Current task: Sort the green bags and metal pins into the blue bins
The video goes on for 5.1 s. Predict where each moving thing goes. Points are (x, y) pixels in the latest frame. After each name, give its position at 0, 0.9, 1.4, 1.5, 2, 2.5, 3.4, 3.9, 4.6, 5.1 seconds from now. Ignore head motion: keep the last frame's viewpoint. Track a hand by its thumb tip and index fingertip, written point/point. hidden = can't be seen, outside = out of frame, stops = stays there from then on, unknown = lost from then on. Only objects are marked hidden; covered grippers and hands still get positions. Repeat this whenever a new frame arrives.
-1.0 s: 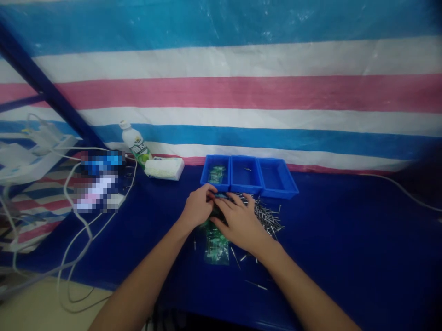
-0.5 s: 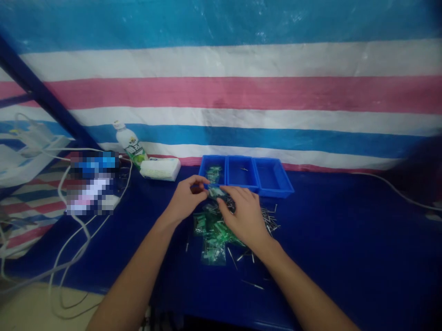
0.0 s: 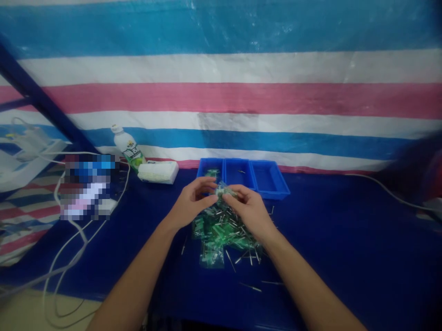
small clear bag of green parts: (222, 192) (210, 178) stops
thin metal pin: hidden hidden hidden hidden (221, 197) (229, 190) (238, 170) stops
thin metal pin: hidden hidden hidden hidden hidden hidden hidden (223, 201) (246, 188) hidden
left hand: (217, 197)/(217, 183) (207, 186)/(207, 180) (218, 201)/(220, 196) (219, 201)/(220, 198) (219, 198)/(217, 203) (214, 189)/(216, 198) (211, 198)/(211, 198) (215, 201)/(215, 203) (216, 194)/(211, 203) (221, 210)/(223, 209)
right hand: (222, 196)/(221, 192) (226, 207)/(224, 208) (227, 205)/(225, 206) (227, 203)/(225, 203) (227, 198)/(223, 196) (233, 196)/(226, 189) (248, 182)/(245, 186) (229, 200)/(228, 197) (254, 178)/(255, 190) (229, 211)/(224, 208)

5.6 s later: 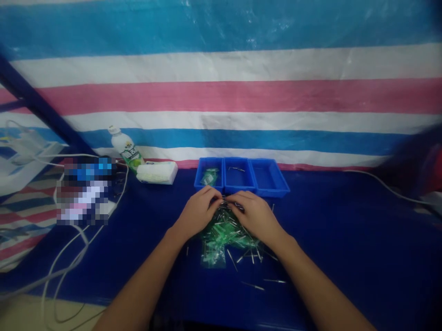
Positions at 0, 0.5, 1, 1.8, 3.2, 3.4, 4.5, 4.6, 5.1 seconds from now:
thin metal pin: (224, 200) (223, 196) (234, 179) hidden hidden hidden hidden hidden hidden
thin metal pin: hidden hidden hidden hidden (252, 188) (244, 178) hidden hidden hidden
left hand: (219, 198)/(221, 201) (218, 190)/(215, 203) (219, 191)/(215, 204) (223, 207)/(221, 209) (219, 195)/(215, 208) (217, 196)/(214, 207) (195, 202)/(194, 202) (194, 201)/(193, 201) (201, 201)/(196, 200)
right hand: (231, 203)/(222, 200) (229, 196)/(226, 192) (244, 183)/(247, 192) (229, 210)/(227, 216) (260, 177)/(264, 191) (253, 177)/(253, 184) (229, 203)/(224, 201) stops

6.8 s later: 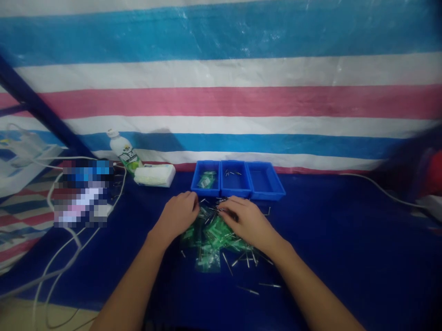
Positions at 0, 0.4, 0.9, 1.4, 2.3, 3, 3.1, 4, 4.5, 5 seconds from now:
small clear bag of green parts: (203, 212) (203, 212) (203, 212) (203, 212) (197, 208) (217, 199) (216, 200) (215, 199) (219, 197) (218, 196)
thin metal pin: hidden hidden (218, 208) (249, 191) hidden hidden hidden hidden hidden hidden
left hand: (196, 204)/(196, 207) (216, 209)/(216, 207) (218, 206)/(211, 203) (202, 201)/(192, 209) (197, 205)/(195, 200) (212, 200)/(210, 188) (213, 201)/(211, 188) (211, 200)/(210, 189) (215, 204)/(215, 189) (213, 201)/(208, 186)
right hand: (223, 212)/(216, 210) (223, 213)/(214, 215) (226, 211)/(217, 207) (253, 181)/(258, 195) (232, 194)/(233, 200) (221, 203)/(224, 210) (223, 203)/(225, 209) (223, 202)/(225, 209) (227, 199)/(229, 206) (226, 198)/(228, 206)

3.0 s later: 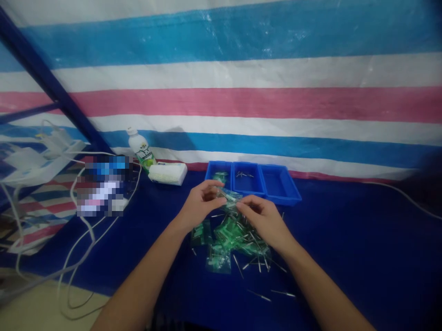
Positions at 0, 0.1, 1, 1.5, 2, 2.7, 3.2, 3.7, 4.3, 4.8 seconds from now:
small clear bag of green parts: (230, 200) (229, 200) (228, 199) (232, 197) (231, 196) (212, 169) (219, 179) stops
small clear bag of green parts: (200, 234) (200, 234) (200, 234) (200, 234) (200, 234) (200, 234) (200, 234) (201, 228) (199, 182) (225, 186)
left hand: (226, 200)/(224, 187) (226, 201)/(225, 187) (225, 200)/(224, 188) (229, 204)/(228, 189) (227, 201)/(221, 186) (205, 171)/(201, 171) (204, 198)/(202, 199) (193, 226)/(195, 219) (194, 183)/(191, 175) (218, 187)/(215, 174)
right hand: (235, 204)/(237, 210) (237, 203)/(238, 210) (237, 202)/(238, 210) (241, 200)/(242, 207) (240, 199)/(241, 207) (252, 190)/(250, 199) (224, 218)/(222, 212) (181, 289)/(181, 261) (194, 261)/(203, 243) (233, 200)/(238, 187)

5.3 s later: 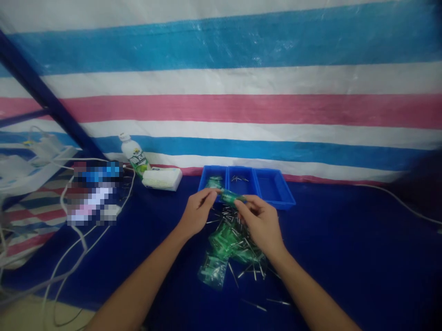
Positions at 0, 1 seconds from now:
small clear bag of green parts: (229, 197) (214, 184)
right hand: (236, 201)/(235, 201) (211, 283)/(202, 250)

